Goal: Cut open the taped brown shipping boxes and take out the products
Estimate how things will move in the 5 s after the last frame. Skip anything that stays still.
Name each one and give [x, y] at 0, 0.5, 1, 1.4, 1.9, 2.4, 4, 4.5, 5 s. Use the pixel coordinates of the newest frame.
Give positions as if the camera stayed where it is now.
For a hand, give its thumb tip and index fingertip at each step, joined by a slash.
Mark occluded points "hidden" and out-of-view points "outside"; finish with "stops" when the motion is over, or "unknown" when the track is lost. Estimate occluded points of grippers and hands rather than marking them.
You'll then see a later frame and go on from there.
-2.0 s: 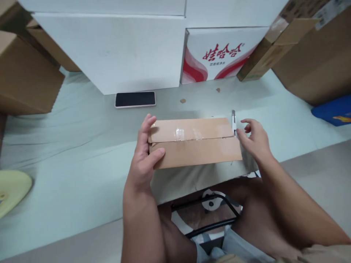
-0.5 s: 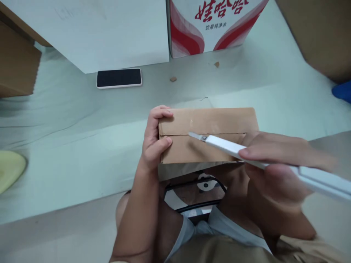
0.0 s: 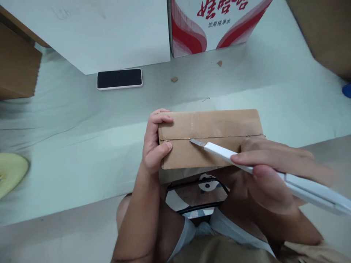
brown shipping box with small tape patch: [210, 139] [212, 139] [207, 136] [209, 138] [204, 136] [212, 139] [220, 143] [213, 148] [197, 156]
white utility knife: [269, 174] [298, 169] [263, 113] [260, 110] [289, 106] [243, 100] [254, 102] hidden hidden
left hand: [175, 148]/[171, 123] [176, 149]/[168, 120] [167, 128]/[152, 127] [169, 128]/[156, 130] [162, 124]/[155, 129] [152, 139]/[178, 133] [177, 180]/[165, 154] [179, 179]/[170, 155] [166, 179]/[167, 150]
right hand: [249, 168]/[231, 161] [296, 167]/[280, 162] [253, 118]/[252, 107] [258, 111]/[253, 102] [338, 104]/[289, 113] [233, 125]/[233, 117] [283, 147]/[283, 165] [224, 151]/[243, 157] [286, 150]/[251, 159]

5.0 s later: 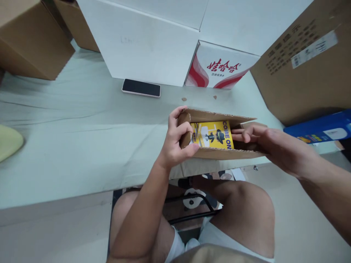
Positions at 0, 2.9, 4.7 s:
brown shipping box with small tape patch: [219, 135] [68, 111] [68, 111]
yellow product box: [211, 136] [211, 161] [214, 112]
left hand: [199, 148]/[189, 140] [180, 162]/[195, 157] [199, 134]/[198, 132]
right hand: [259, 132]/[243, 146] [255, 168]/[234, 120] [225, 123]/[221, 117]

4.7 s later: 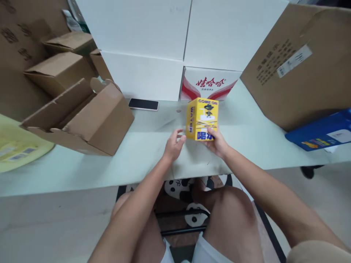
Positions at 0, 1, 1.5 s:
yellow product box: [202, 120] [240, 102] hidden
left hand: [185, 138]/[186, 138] [194, 141]/[186, 147] [198, 149]/[189, 153]
right hand: [207, 128]/[207, 124] [245, 103]/[246, 107] unknown

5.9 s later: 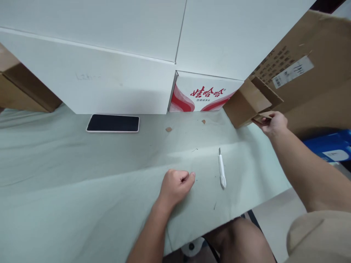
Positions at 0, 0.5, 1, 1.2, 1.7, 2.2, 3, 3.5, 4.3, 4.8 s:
brown shipping box with small tape patch: hidden [248, 100] [247, 97] [241, 103] [241, 103] [241, 103] hidden hidden hidden hidden
white utility knife: [222, 169] [222, 169] [222, 169] [222, 169] [222, 169] [222, 169] [222, 169] [222, 169] [332, 214] [310, 248]
brown shipping box with shiny tape: [26, 86] [26, 86] [26, 86] [26, 86] [26, 86] [10, 69] [113, 139] [186, 189] [214, 214] [211, 219]
left hand: [193, 174]/[178, 184] [192, 176]/[178, 185] [194, 176]/[179, 186] [193, 178]/[177, 189] [158, 190]/[139, 213] [138, 198]/[114, 214] [42, 224]/[54, 199] [155, 216]/[144, 181] [184, 234]/[167, 197] [184, 241]/[173, 202]

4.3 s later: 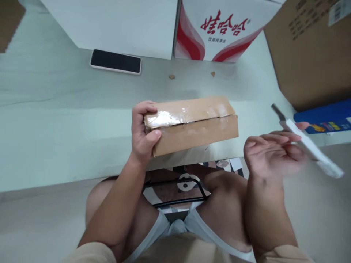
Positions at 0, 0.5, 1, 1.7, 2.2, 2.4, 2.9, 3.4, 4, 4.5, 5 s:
white utility knife: [307, 142] [267, 151] [209, 164] [211, 162] [205, 163] [205, 162] [203, 160] [280, 157] hidden hidden [226, 110]
brown shipping box with shiny tape: [192, 126] [175, 125] [161, 121] [172, 122] [169, 123] [172, 122] [177, 122] [187, 127] [192, 122] [192, 134] [194, 141]
left hand: [163, 135]/[153, 113] [163, 138]/[158, 115] [162, 142]/[158, 117] [164, 142]/[158, 118] [164, 143]/[158, 119] [163, 143]/[157, 118] [163, 145]/[156, 116] [162, 146]/[143, 106] [158, 129]/[153, 116] [114, 139]/[150, 132] [124, 147]/[150, 142]

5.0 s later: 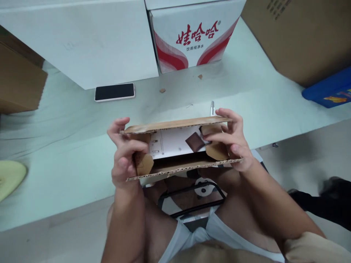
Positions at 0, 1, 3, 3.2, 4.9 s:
brown shipping box with shiny tape: [178, 148] [188, 147] [33, 127] stops
white product box with chocolate pictures: [177, 142] [179, 141] [210, 80] [193, 92] outside
left hand: [117, 166]/[143, 156] [133, 175]/[134, 162] [16, 184]/[79, 147] [133, 147]/[133, 138] [104, 51]/outside
right hand: [230, 147]/[202, 143] [210, 162]/[204, 132] [225, 113]/[226, 109] [197, 130]/[214, 111] [226, 43]/[218, 33]

